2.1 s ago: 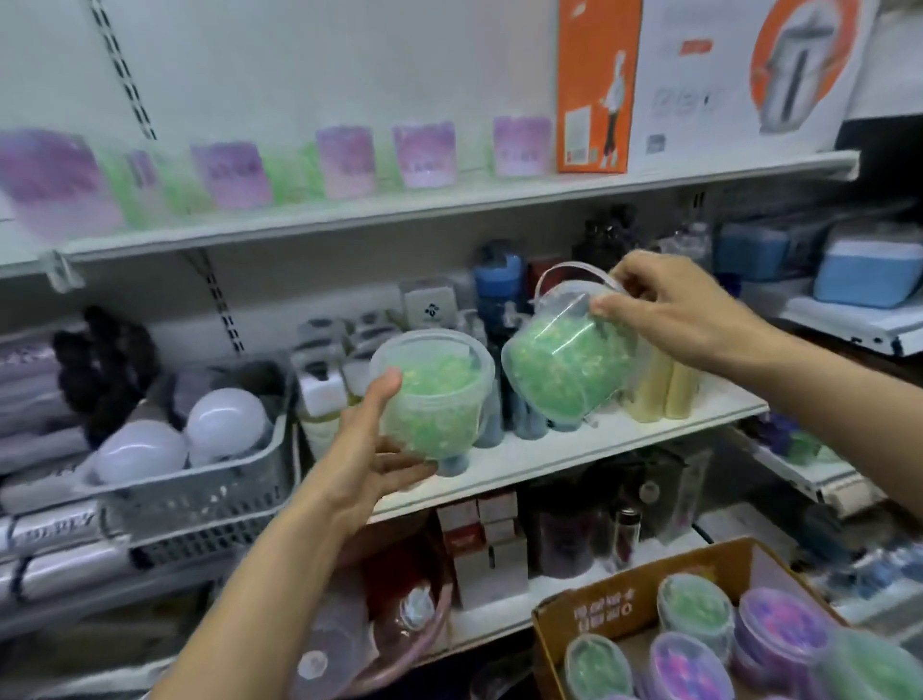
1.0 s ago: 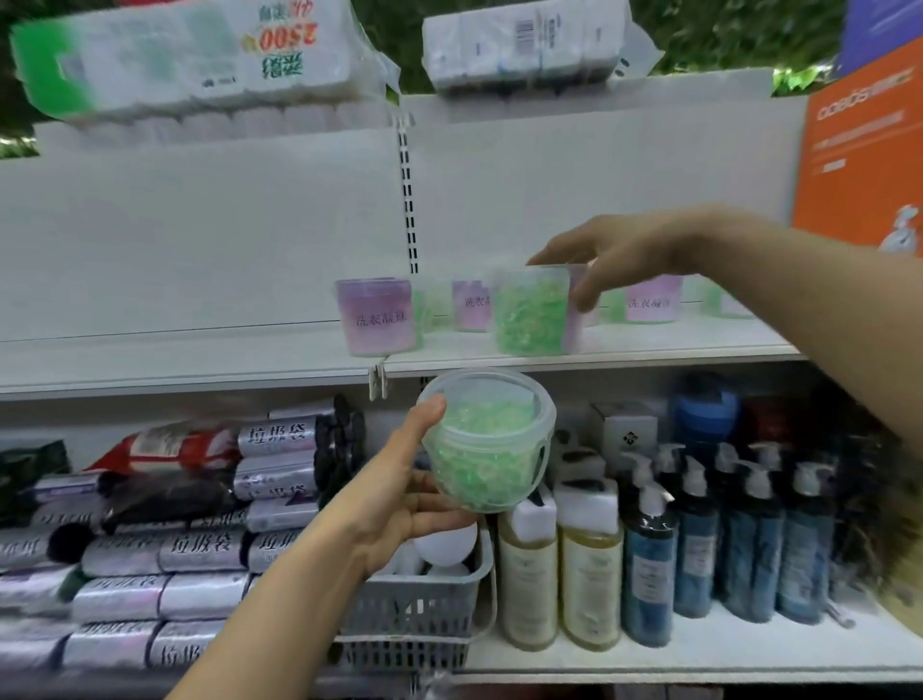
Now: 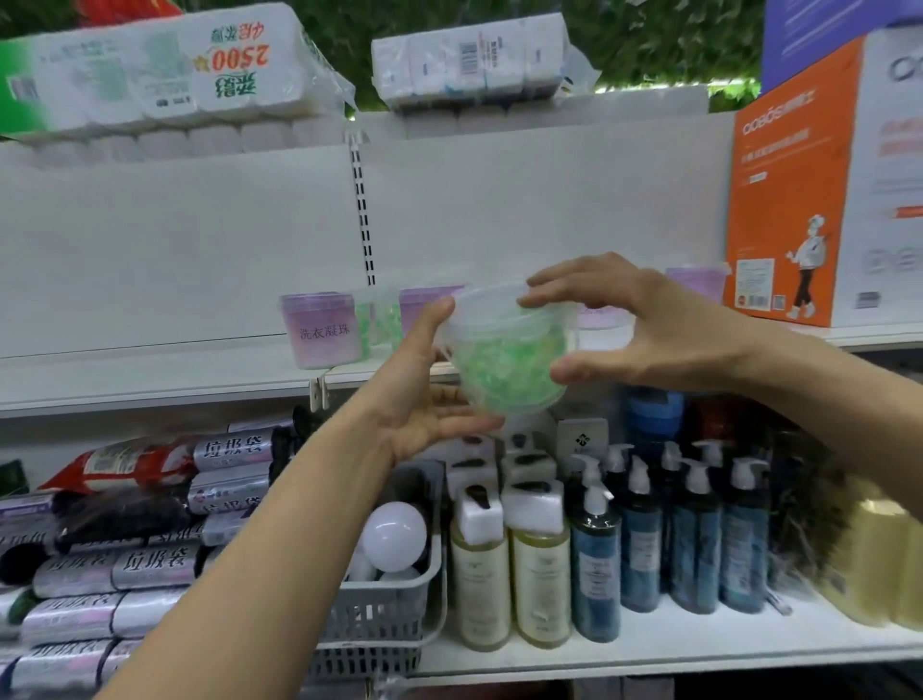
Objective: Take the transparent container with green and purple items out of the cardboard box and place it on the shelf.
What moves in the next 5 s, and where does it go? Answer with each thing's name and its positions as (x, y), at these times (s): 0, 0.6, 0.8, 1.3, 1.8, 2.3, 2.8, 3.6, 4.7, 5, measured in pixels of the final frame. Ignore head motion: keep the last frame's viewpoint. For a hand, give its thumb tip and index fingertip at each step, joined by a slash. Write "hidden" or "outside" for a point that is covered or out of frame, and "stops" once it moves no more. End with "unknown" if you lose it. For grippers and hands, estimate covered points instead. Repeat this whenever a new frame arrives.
clear tub of green pods: (508, 351) (546, 315) stops
clear tub of green pods: outside outside outside outside outside outside outside outside (903, 633) (774, 496)
left hand: (461, 303)/(483, 353) (435, 313)/(431, 276) (434, 314)/(432, 277) (433, 313)/(431, 274) (481, 338)/(465, 288) (805, 625)/(777, 583) outside outside (874, 619)/(818, 619) (749, 476)/(695, 490)
right hand: (544, 363)/(516, 309) (533, 284)/(535, 241) (590, 312)/(557, 262) (558, 305)/(542, 280) (596, 301)/(586, 263) outside outside outside outside outside

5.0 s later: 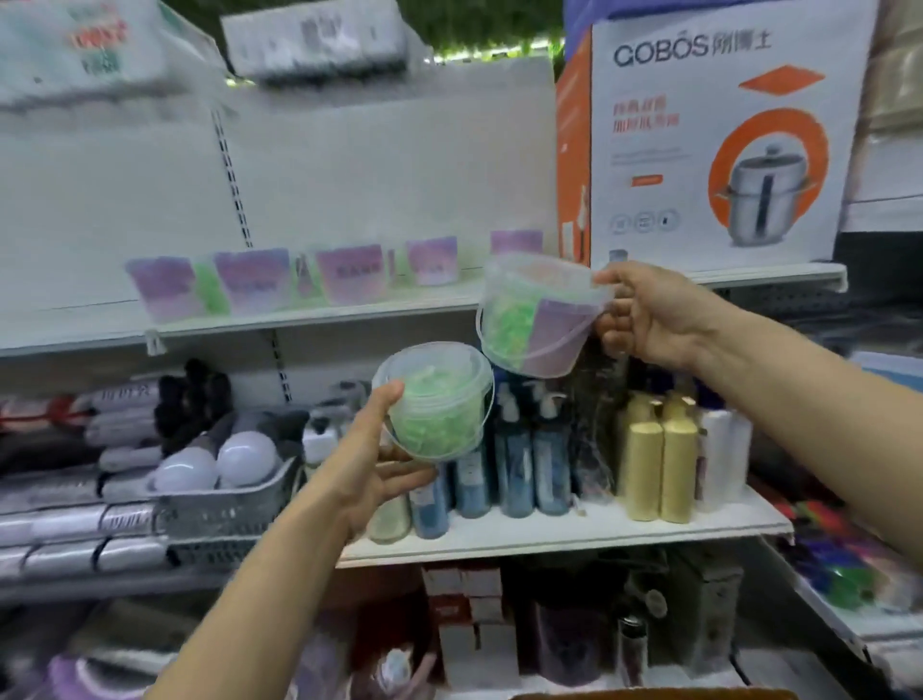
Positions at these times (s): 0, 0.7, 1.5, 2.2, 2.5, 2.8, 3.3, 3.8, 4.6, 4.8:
clear tub of green pods: (538, 315) (437, 267) (445, 263) stops
clear tub of green pods: (434, 401) (364, 343) (466, 322) (528, 255) stops
left hand: (401, 385)/(405, 402) (330, 322)/(345, 341) (420, 288)/(465, 337) (448, 266)/(438, 218) (452, 269)/(443, 222) (489, 296)/(477, 261) (583, 605)/(577, 568) outside outside outside
right hand: (591, 279)/(599, 288) (457, 238)/(452, 246) (508, 341)/(479, 245) (532, 274)/(524, 207) (531, 268)/(521, 209) (551, 296)/(546, 262) (638, 560)/(625, 537) outside outside outside

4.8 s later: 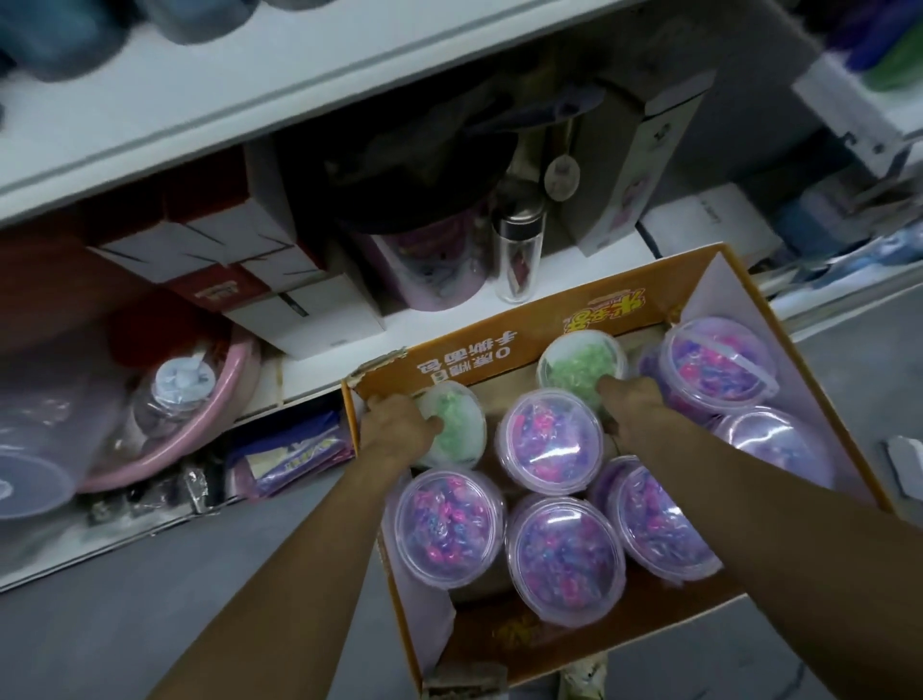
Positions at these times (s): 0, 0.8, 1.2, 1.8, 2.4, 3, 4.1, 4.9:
clear tub of green pods: (581, 369) (475, 265) hidden hidden hidden hidden hidden hidden
clear tub of green pods: (448, 424) (69, 650) hidden hidden hidden hidden hidden hidden
left hand: (441, 415)/(412, 412) outside/(22, 676) unknown
right hand: (591, 381)/(602, 393) (646, 252)/(625, 267) unknown

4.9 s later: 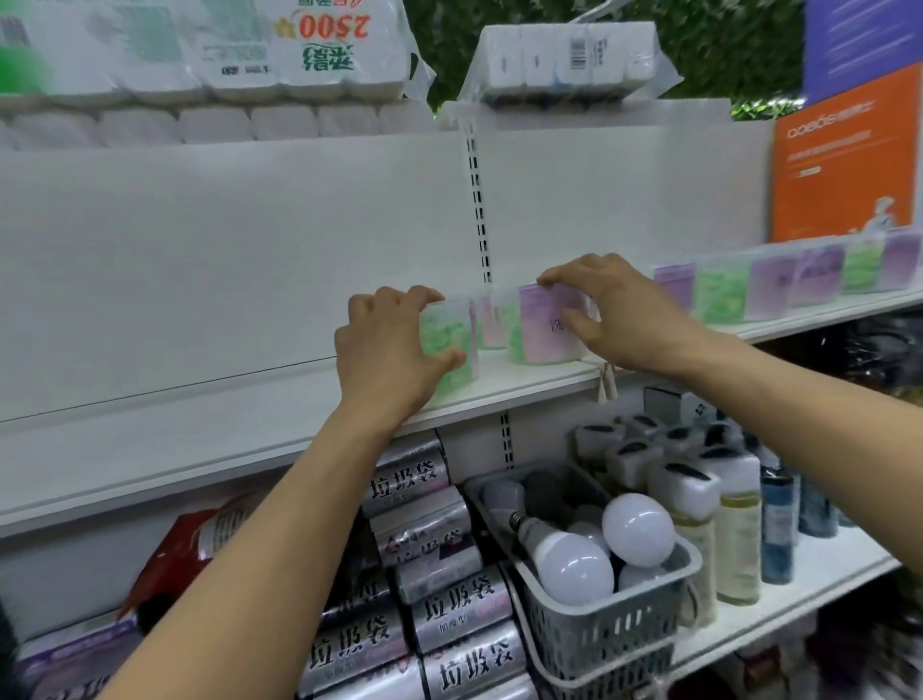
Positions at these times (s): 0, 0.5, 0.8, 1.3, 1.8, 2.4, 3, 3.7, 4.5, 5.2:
clear tub of purple and pink pods: outside outside outside outside outside outside outside outside (207, 414) (279, 370)
left hand: (464, 348)/(437, 293) (704, 396)/(671, 349) outside outside outside outside outside outside outside outside
right hand: (570, 308)/(540, 277) (782, 368)/(755, 330) outside outside outside outside outside outside (272, 359)/(253, 325) (319, 330)/(274, 318)

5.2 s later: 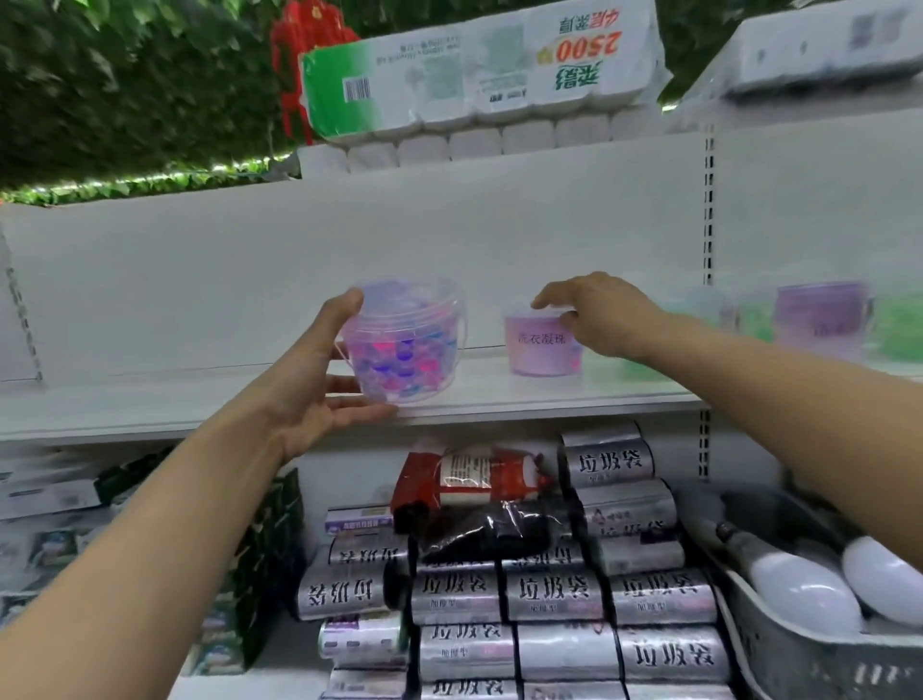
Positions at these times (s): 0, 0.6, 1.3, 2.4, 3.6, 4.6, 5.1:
clear tub of purple and pink pods: (402, 341) (425, 334) (436, 345) (449, 336) stops
left hand: (363, 294)/(376, 340) (412, 291)/(410, 333) (432, 336)/(431, 307) (588, 389)/(565, 319) outside outside outside
right hand: (574, 312)/(535, 299) (564, 324)/(544, 307) (556, 323)/(533, 317) (684, 344)/(669, 311) unknown

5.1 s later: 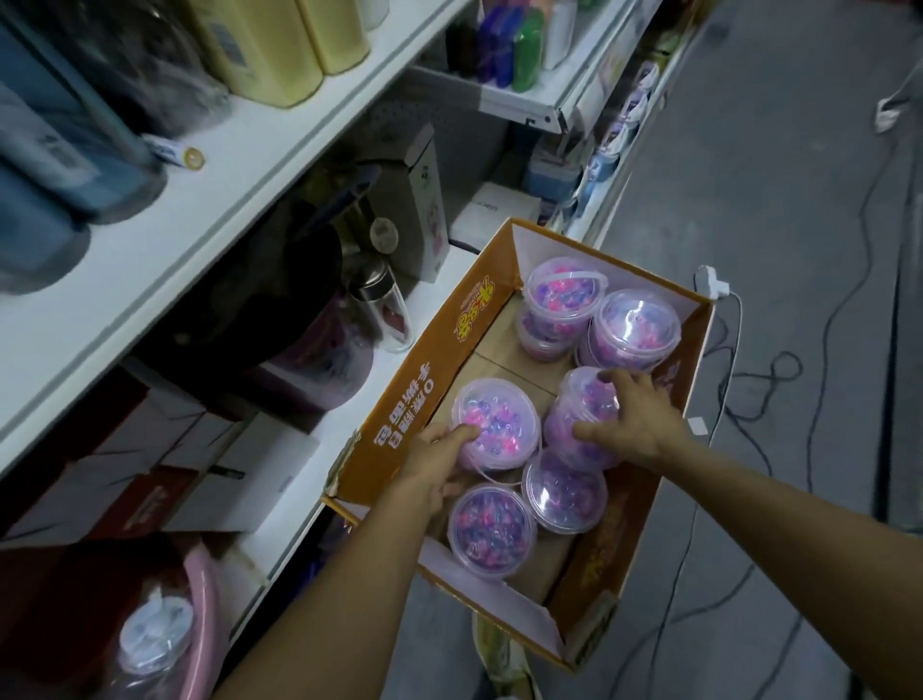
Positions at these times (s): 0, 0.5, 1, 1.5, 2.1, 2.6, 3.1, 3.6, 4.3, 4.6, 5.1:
clear tub of purple and pink pods: (587, 417) (624, 595) hidden hidden hidden hidden hidden hidden hidden hidden hidden
clear tub of purple and pink pods: (495, 424) (425, 656) hidden hidden hidden hidden hidden hidden hidden hidden hidden
left hand: (485, 431)/(470, 430) (403, 675)/(383, 631) unknown
right hand: (569, 430)/(600, 373) (621, 592)/(618, 477) unknown

